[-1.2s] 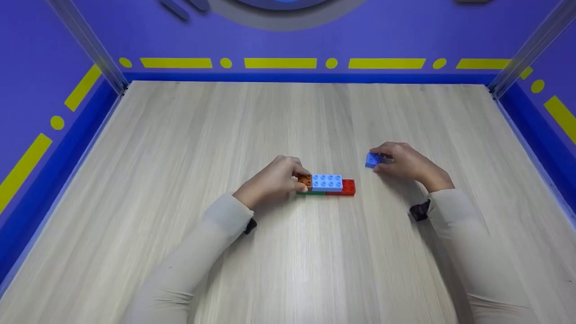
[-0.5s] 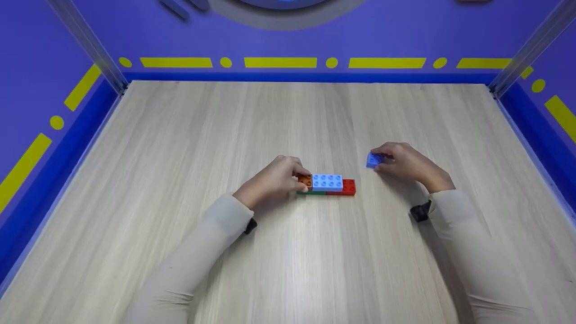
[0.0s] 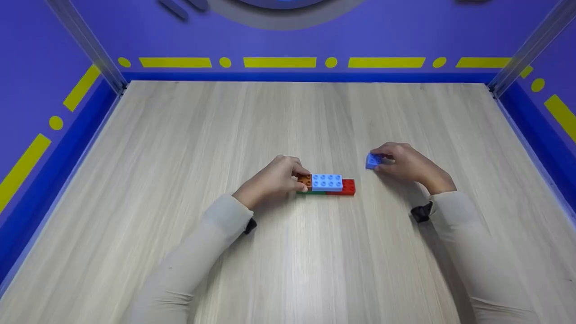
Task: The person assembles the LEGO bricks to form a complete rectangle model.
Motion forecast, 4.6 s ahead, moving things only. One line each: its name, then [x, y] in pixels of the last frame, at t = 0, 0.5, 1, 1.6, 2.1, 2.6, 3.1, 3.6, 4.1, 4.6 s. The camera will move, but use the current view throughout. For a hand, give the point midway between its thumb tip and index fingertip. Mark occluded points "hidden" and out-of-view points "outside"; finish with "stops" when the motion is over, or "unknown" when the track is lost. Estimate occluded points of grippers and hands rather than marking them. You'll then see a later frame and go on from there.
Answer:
small blue square LEGO brick: [373, 160] [369, 162] [365, 163] [359, 167] [355, 171] [352, 176] [351, 179] stops
right hand: [378, 163] [375, 164] [369, 166] [364, 172] [358, 177] [355, 180] [353, 184] stops

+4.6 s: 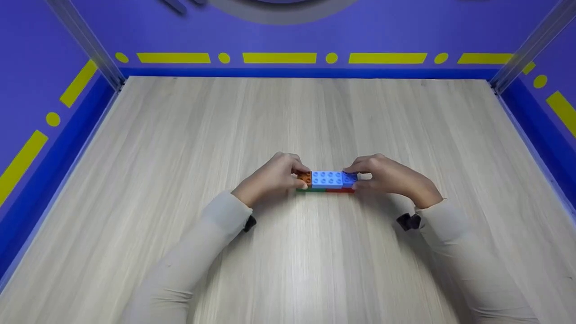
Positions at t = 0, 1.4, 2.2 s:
small blue square LEGO brick: [349, 179] [348, 175] [345, 156]
multicolored LEGO brick assembly: [326, 182] [325, 177] [324, 159]
left hand: [312, 183] [311, 177] [309, 156]
right hand: [351, 184] [350, 179] [350, 156]

